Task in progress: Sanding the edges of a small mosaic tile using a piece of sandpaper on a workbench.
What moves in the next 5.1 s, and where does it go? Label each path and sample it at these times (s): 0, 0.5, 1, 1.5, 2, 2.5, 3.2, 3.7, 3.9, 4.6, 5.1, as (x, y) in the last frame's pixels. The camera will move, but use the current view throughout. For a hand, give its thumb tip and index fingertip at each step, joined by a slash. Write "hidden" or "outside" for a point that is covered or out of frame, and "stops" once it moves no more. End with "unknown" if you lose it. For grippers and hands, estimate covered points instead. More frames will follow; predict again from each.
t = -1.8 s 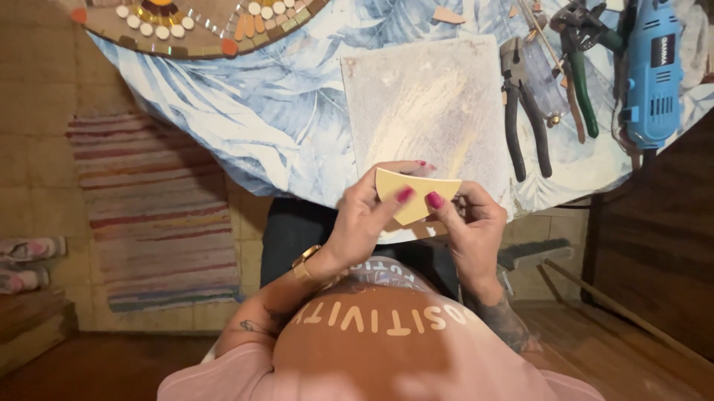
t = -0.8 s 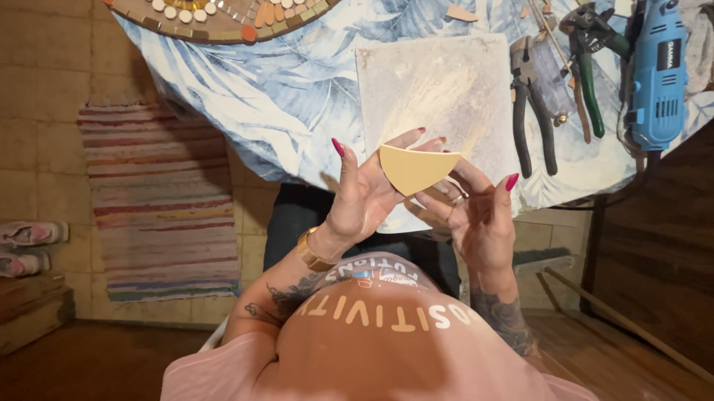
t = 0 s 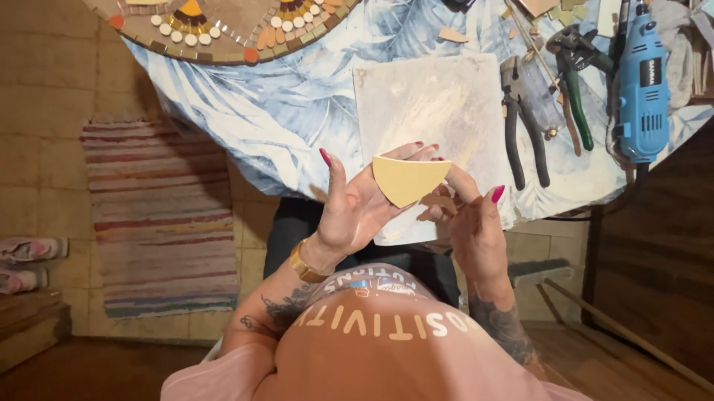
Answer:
yellow fan-shaped tile: (408, 179) (409, 178) (409, 181) (429, 174) (433, 171) (451, 181) (472, 188) (462, 181) (461, 185) (454, 190) (451, 188)
black-handled pliers: (518, 116) (518, 116) (518, 116) (525, 113) (535, 113) stops
left hand: (317, 152)/(418, 142) (323, 147)/(420, 141) (330, 150)/(419, 148) (434, 189)/(426, 168) (441, 176)/(434, 151) (450, 181)/(446, 165) (475, 178)/(475, 170) (465, 170)/(464, 168) (465, 177)/(468, 171) (460, 185)/(465, 175) (459, 176)/(463, 173)
right hand: (503, 189)/(440, 162) (499, 192)/(444, 163) (490, 194)/(442, 165) (508, 118)/(522, 91) (539, 152)/(554, 136) (537, 183)/(556, 193) (505, 191)/(524, 173) (476, 194)/(480, 165) (479, 191)/(482, 160) (478, 192)/(476, 164) (467, 199)/(467, 172)

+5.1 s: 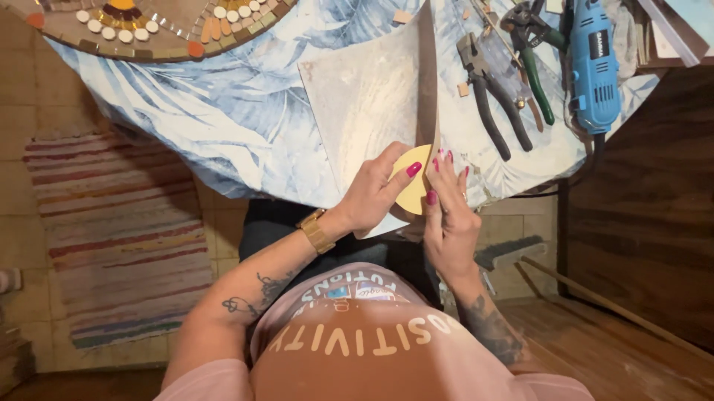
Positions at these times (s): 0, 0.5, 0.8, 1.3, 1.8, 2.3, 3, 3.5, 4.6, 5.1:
yellow fan-shaped tile: (412, 178) (418, 181) (419, 182) (421, 183) (419, 186) (419, 187) (404, 164) (394, 159) (386, 161) (385, 161)
sheet of sandpaper: (382, 123) (385, 119) (385, 122) (391, 118) (383, 120) (383, 123) (372, 122) (359, 119) (355, 122) (351, 124)
left hand: (418, 165)/(422, 162) (423, 173)/(425, 166) (424, 176)/(426, 168) (425, 175)/(430, 169) (420, 175)/(424, 169) (419, 177)/(423, 173) (407, 155)/(410, 149) (392, 149)/(395, 141) (383, 152)/(384, 148) (380, 151)/(381, 147)
right hand: (428, 189)/(425, 161) (440, 171)/(436, 145) (440, 173)/(435, 148) (472, 161)/(465, 133) (454, 177)/(449, 148) (436, 187)/(435, 158) (426, 193)/(419, 169) (429, 189)/(412, 168) (420, 190)/(407, 169) (417, 193)/(406, 170)

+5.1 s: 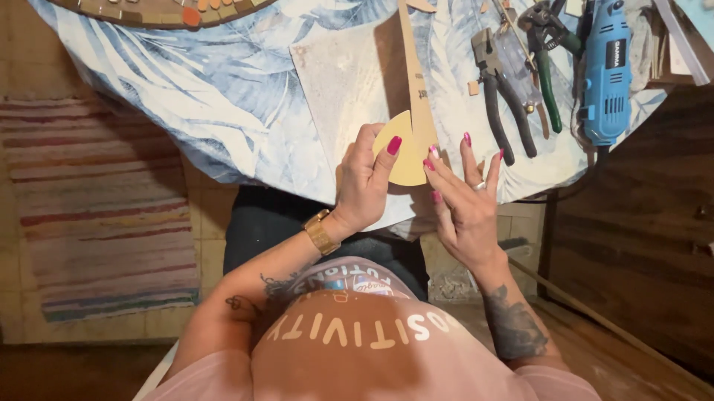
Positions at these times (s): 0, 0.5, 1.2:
right hand: (430, 188)/(421, 162) (421, 173)/(416, 145) (426, 177)/(424, 145)

